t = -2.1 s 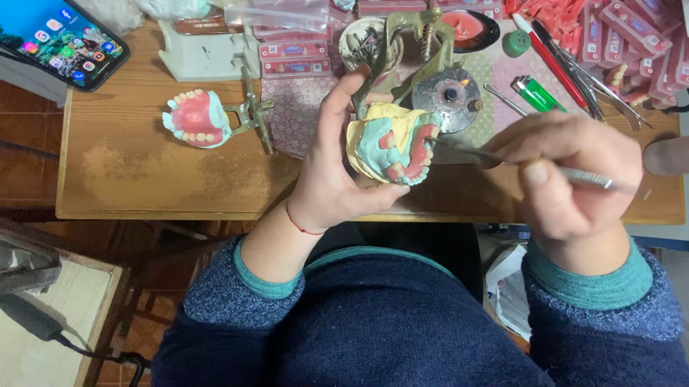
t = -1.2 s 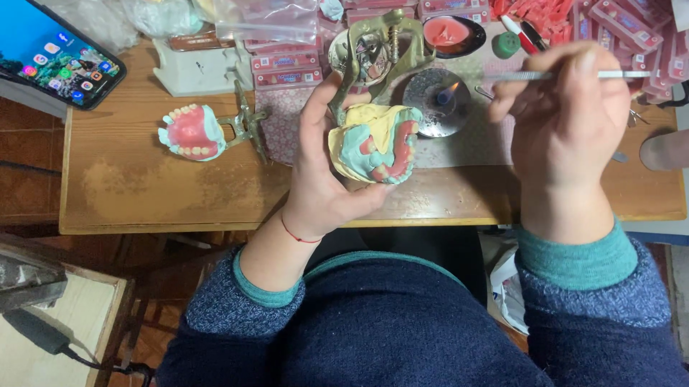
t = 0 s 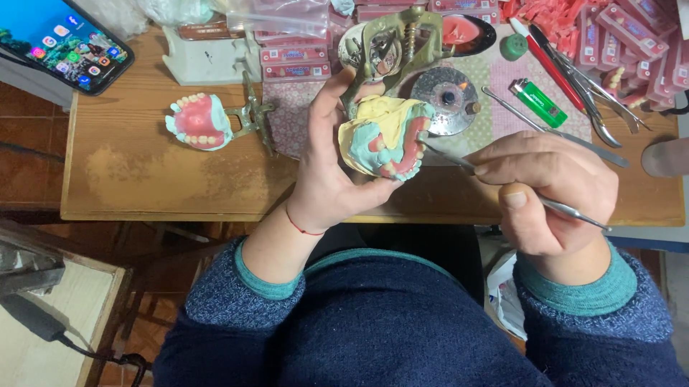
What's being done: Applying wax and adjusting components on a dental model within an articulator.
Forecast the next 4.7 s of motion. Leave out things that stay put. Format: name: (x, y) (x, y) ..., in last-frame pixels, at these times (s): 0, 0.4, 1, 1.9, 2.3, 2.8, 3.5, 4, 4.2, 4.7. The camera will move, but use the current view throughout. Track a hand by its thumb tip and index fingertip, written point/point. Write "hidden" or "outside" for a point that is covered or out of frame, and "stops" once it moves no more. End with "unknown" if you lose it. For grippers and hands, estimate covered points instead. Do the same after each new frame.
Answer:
lower dental model on brass articulator: (385, 113) (388, 113) (389, 113) (378, 100) (377, 101) (384, 123) (385, 126) (378, 126) (379, 125) (374, 118)
metal wax spatula: (515, 186) (508, 189) (515, 184) (536, 96) (556, 55) (564, 53) (518, 143) (522, 168) (523, 179) (494, 210)
left hand: (398, 172)/(346, 81) (400, 174)/(346, 81) (402, 173)/(350, 81) (394, 173)/(345, 86) (385, 162)/(359, 116) (405, 165)/(349, 65) (404, 171)/(366, 85) (401, 171)/(365, 92) (403, 170)/(365, 92) (398, 164)/(351, 80)
right hand: (508, 184)/(493, 170) (495, 189)/(486, 174) (507, 182)/(497, 171) (571, 79)/(531, 93) (590, 45)/(553, 52) (602, 44)/(562, 61) (525, 134)/(500, 147) (523, 162)/(499, 167) (524, 173)/(501, 168) (472, 216)/(471, 192)

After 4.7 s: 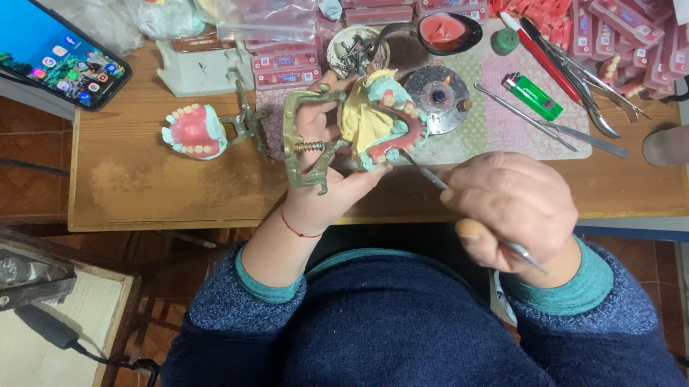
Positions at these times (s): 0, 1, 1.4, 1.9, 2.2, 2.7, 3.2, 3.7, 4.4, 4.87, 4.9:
lower dental model on brass articulator: (360, 124) (362, 124) (365, 131) (362, 127) (363, 128) (357, 130) (364, 134) (376, 111) (386, 129) stops
metal wax spatula: (474, 211) (567, 62) (494, 177) (469, 206) (493, 171) (537, 92) (534, 94) (531, 39) (502, 136) (506, 161) (507, 161)
left hand: (387, 167)/(335, 87) (389, 165)/(335, 91) (396, 174)/(346, 95) (389, 167)/(337, 89) (391, 169)/(340, 91) (390, 172)/(338, 88) (383, 151)/(352, 95) (397, 156)/(347, 72) (406, 137)/(393, 112) (402, 156)/(373, 110) (400, 159)/(372, 109)
right hand: (452, 218)/(452, 194) (586, 59)/(551, 70) (506, 176)/(482, 169) (457, 205)/(455, 187) (499, 173)/(479, 167) (584, 81)/(536, 91) (572, 84)/(528, 93) (562, 27)/(525, 37) (534, 124)/(499, 143) (522, 157)/(498, 152) (523, 159)/(498, 152)

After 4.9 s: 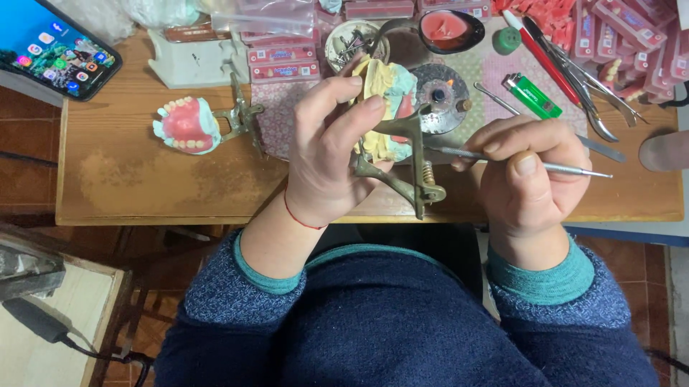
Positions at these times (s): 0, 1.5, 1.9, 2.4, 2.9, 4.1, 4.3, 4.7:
metal wax spatula: (511, 161) (526, 111) (504, 166) (492, 173) (494, 178) (538, 66) (512, 132) (493, 152)
left hand: (402, 156)/(376, 105) (400, 150)/(358, 92) (386, 164)/(355, 91) (397, 142)/(364, 94) (402, 139)/(382, 95) (400, 130)/(369, 93) stops
right hand: (529, 159)/(502, 151) (571, 95)/(520, 112) (518, 173)/(488, 164) (487, 172)/(471, 160) (488, 175)/(478, 157) (586, 55)/(541, 74) (535, 124)/(497, 131) (493, 152)/(474, 144)

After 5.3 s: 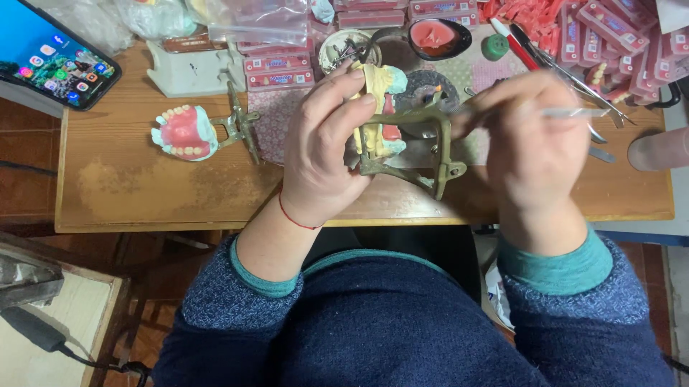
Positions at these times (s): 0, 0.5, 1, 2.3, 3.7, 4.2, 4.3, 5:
metal wax spatula: (517, 113) (520, 45) (489, 109) (532, 40) (489, 100) (556, 39) (545, 36) (517, 83)
left hand: (394, 132)/(367, 102) (393, 131)/(364, 92) (392, 127)/(371, 96) (391, 137)/(365, 91) (392, 139)/(380, 94) stops
right hand: (526, 94)/(492, 108) (553, 32)/(517, 45) (490, 96)/(467, 114) (563, 28)/(533, 46) (482, 88)/(470, 112) (581, 26)/(545, 50) (577, 25)/(546, 46) (535, 65)/(507, 87)

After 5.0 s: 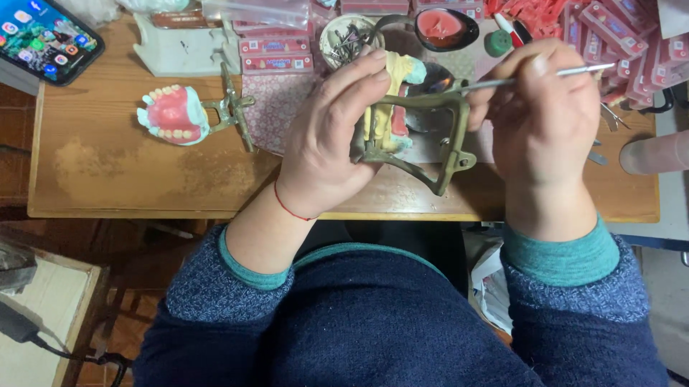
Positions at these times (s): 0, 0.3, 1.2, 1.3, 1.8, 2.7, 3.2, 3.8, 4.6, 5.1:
lower dental model on brass articulator: (394, 112) (395, 113) (393, 112) (394, 112) (395, 109) (393, 111) (391, 111) (388, 108) (371, 101) (371, 99)
metal wax spatula: (522, 80) (489, 104) (487, 99) (524, 87) (533, 41) (488, 105) (481, 115) (495, 129) (530, 47) (510, 109)
left hand: (393, 134)/(380, 80) (397, 133)/(388, 86) (396, 134)/(386, 85) (392, 135)/(386, 85) (390, 135)/(380, 77) (389, 144)/(379, 75) (394, 147)/(375, 72) (398, 149)/(367, 58) (377, 149)/(344, 43) (376, 155)/(344, 44)
right hand: (542, 62)/(511, 83) (487, 92)/(475, 111) (488, 84)/(476, 106) (528, 68)/(505, 82) (560, 28)/(535, 44) (484, 93)/(471, 112) (477, 105)/(469, 118) (489, 114)/(476, 114) (551, 36)/(520, 43) (527, 97)/(495, 113)

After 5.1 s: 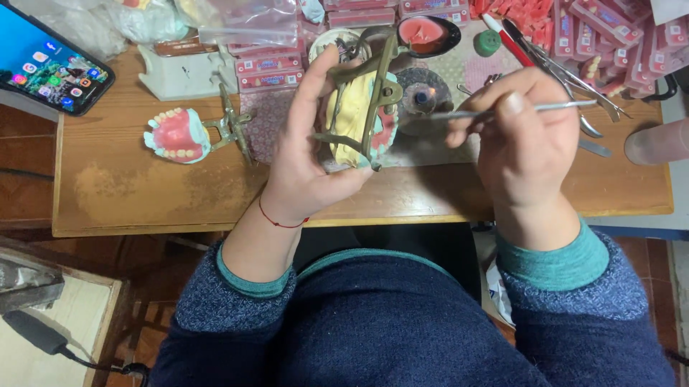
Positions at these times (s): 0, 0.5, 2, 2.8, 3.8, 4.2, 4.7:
lower dental model on brass articulator: (361, 110) (358, 105) (360, 101) (360, 108) (367, 112) (374, 125) (383, 132)
metal wax spatula: (498, 111) (466, 148) (514, 88) (520, 48) (502, 102) (494, 102) (498, 127)
left hand: (370, 163)/(331, 60) (365, 163)/(326, 58) (374, 164)/(326, 59) (375, 165)/(324, 65) (376, 179)/(346, 77) (373, 189)/(356, 91) (382, 198)/(360, 81)
right hand: (514, 98)/(485, 116) (459, 142)/(448, 139) (522, 70)/(499, 83) (548, 38)/(520, 47) (529, 83)/(496, 104) (515, 83)/(493, 111) (489, 118)/(475, 127)

